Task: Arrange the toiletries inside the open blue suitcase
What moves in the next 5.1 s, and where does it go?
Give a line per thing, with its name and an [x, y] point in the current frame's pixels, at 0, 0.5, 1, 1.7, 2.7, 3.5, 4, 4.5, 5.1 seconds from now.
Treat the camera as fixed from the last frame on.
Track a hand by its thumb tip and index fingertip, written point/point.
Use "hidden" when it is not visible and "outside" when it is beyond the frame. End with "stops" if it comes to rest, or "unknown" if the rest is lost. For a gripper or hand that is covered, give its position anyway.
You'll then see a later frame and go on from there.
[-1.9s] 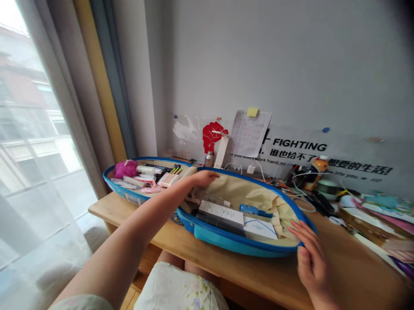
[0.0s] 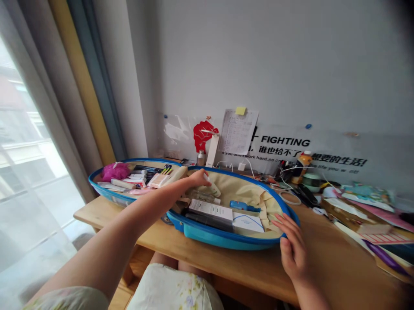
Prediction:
white cylindrical bottle: [202, 177] [211, 188] [209, 190] [209, 192] [208, 193] [205, 191] stops
pack of cotton swabs: [158, 180] [158, 180] [158, 180] [158, 180] [158, 180] [158, 180] [158, 180] [158, 180] [213, 175]

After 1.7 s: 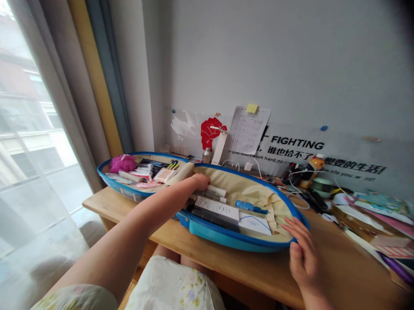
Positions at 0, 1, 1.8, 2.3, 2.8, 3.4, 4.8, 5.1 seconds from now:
pack of cotton swabs: [165, 175] [165, 175] [164, 175] [164, 174] [164, 175] [221, 173] [255, 224] [255, 224]
left hand: [206, 189]/[209, 186] [213, 191]/[216, 185] [173, 179]/[166, 169] [174, 177]/[166, 168] [170, 178]/[168, 167] [219, 184]/[219, 163] [198, 166]/[205, 165] [140, 164]/[146, 161]

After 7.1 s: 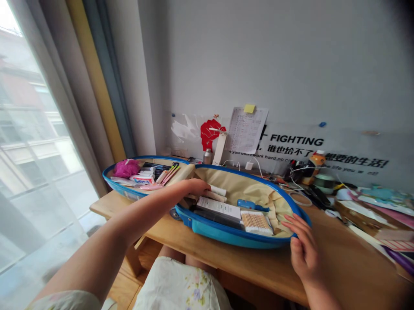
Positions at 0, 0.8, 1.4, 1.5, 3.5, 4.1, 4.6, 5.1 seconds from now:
toothpaste tube: [144, 176] [144, 176] [144, 176] [145, 178] [153, 157] [251, 188] [250, 200] [248, 198]
left hand: [206, 195]/[209, 193] [208, 188]/[209, 188] [144, 173]/[154, 170] [138, 179]/[146, 175] [150, 162]/[149, 160] [244, 187]/[248, 183] [246, 198]/[251, 195] [246, 190]/[249, 187]

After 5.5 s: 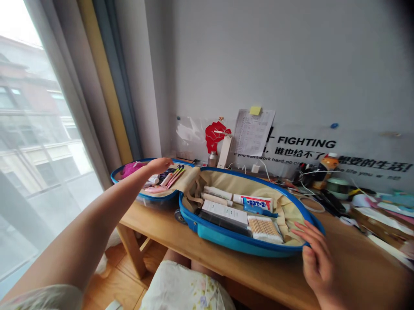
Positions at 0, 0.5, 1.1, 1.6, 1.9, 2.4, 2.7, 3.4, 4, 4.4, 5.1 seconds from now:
small peach and white tube: [154, 179] [165, 174] [180, 166] [222, 180] [220, 185] stops
small white tube: [152, 179] [152, 179] [152, 179] [152, 179] [152, 179] [152, 179] [152, 180] [153, 181] [167, 152] [211, 190] [214, 193]

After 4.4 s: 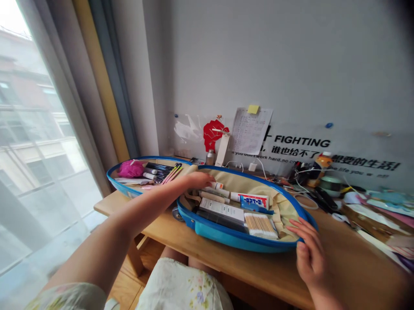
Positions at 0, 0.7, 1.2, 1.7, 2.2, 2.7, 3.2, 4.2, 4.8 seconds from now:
slim pale pink tube: [149, 176] [149, 176] [150, 176] [151, 176] [157, 164] [209, 182] [210, 187] stops
left hand: [209, 185]/[214, 183] [209, 190]/[213, 191] [167, 162]/[171, 162] [148, 177]/[154, 176] [162, 166]/[162, 161] [211, 185]/[214, 182] [210, 188]/[213, 188] [167, 162]/[173, 158] [156, 172]/[158, 168]

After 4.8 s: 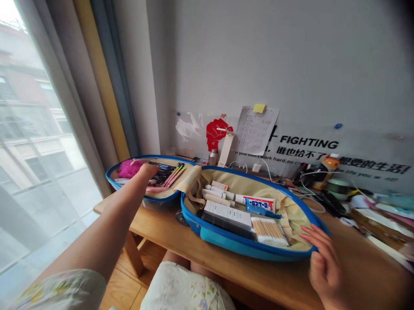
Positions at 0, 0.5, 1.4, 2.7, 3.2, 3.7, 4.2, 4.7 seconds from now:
small clear vial: [153, 181] [211, 166] [213, 181] stops
pink toothbrush: [172, 175] [172, 175] [172, 175] [172, 175] [179, 166] [187, 157] [227, 205] [227, 208]
left hand: [158, 172]/[159, 168] [205, 163]/[205, 162] [211, 184]/[216, 182] [169, 178]/[168, 181] unknown

